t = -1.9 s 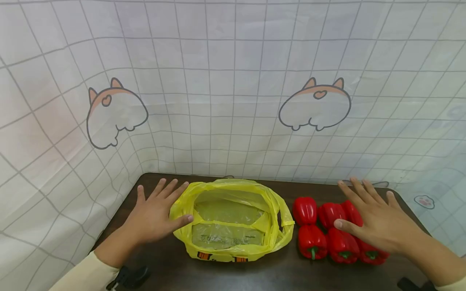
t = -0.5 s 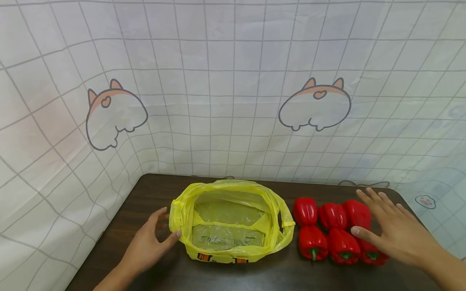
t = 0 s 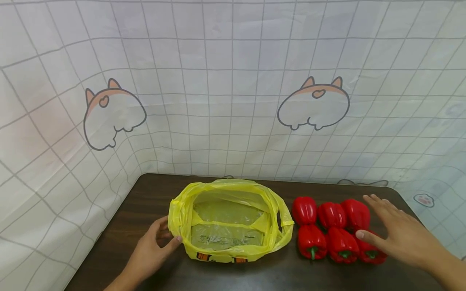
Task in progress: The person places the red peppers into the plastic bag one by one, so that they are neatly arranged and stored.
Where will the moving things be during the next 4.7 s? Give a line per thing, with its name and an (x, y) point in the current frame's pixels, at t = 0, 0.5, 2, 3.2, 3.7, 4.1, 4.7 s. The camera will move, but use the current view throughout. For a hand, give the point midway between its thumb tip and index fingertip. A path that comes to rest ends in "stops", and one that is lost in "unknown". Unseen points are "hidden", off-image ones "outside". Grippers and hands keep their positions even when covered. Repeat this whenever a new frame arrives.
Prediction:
red bell pepper: (371, 250) (371, 250) (371, 250) (370, 244) (371, 244) (373, 246) (374, 233)
right hand: (355, 209) (362, 216) (362, 231) (364, 235) (366, 235) (369, 236) (371, 224)

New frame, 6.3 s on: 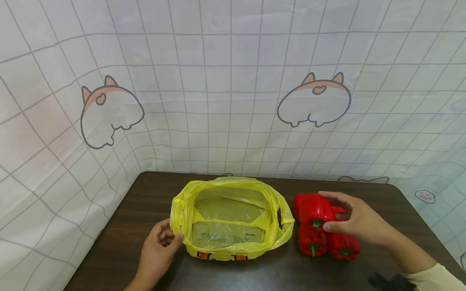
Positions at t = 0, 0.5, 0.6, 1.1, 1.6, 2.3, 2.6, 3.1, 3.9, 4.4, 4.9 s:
red bell pepper: (316, 212) (299, 211) (297, 211) (283, 211) (269, 213) (255, 216) (253, 219) (250, 226) (250, 229) stops
right hand: (317, 207) (300, 206) (297, 206) (284, 206) (270, 207) (255, 209) (253, 213) (249, 219) stops

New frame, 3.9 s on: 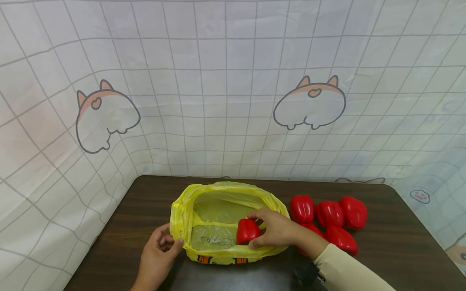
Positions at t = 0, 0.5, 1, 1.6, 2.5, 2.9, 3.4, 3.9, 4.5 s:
right hand: (247, 226) (248, 228) (250, 225) (267, 218) (306, 206) (325, 202) (336, 201) (344, 203) (347, 206)

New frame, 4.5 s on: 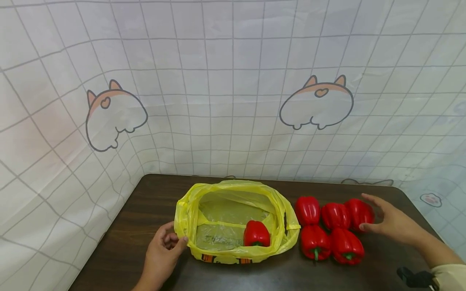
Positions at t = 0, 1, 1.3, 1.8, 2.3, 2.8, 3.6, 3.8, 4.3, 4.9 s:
red bell pepper: (360, 214) (360, 214) (361, 214) (361, 212) (367, 204) (355, 199) (327, 199) (320, 199) (300, 199) (281, 201)
right hand: (354, 208) (355, 212) (358, 213) (358, 212) (365, 205) (353, 198) (326, 196) (319, 195) (302, 195) (284, 197)

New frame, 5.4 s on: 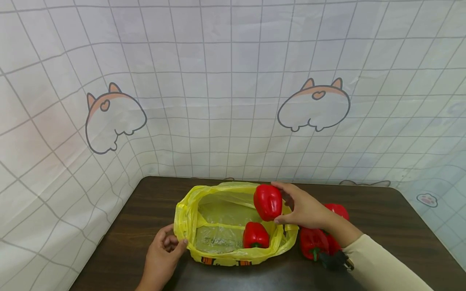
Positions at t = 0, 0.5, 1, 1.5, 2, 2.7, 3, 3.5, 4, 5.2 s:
red bell pepper: (268, 202) (260, 204) (258, 203) (257, 204) (256, 204) (255, 207) (255, 208) (256, 213) stops
right hand: (270, 200) (263, 202) (260, 201) (257, 201) (257, 201) (257, 204) (258, 205) (258, 210) (261, 209) (299, 208)

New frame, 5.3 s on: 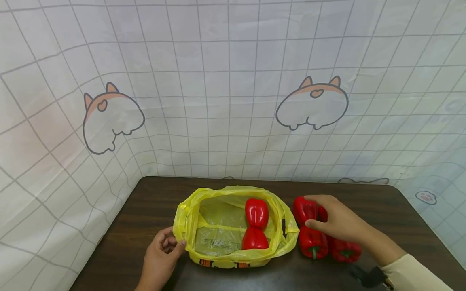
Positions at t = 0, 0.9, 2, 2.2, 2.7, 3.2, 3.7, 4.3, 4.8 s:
red bell pepper: (345, 249) (345, 249) (345, 241) (345, 242) (346, 245) (345, 248) (346, 249) (347, 231) (337, 225)
right hand: (301, 208) (328, 221) (339, 235) (340, 235) (340, 237) (341, 240) (342, 240) (342, 223) (333, 217)

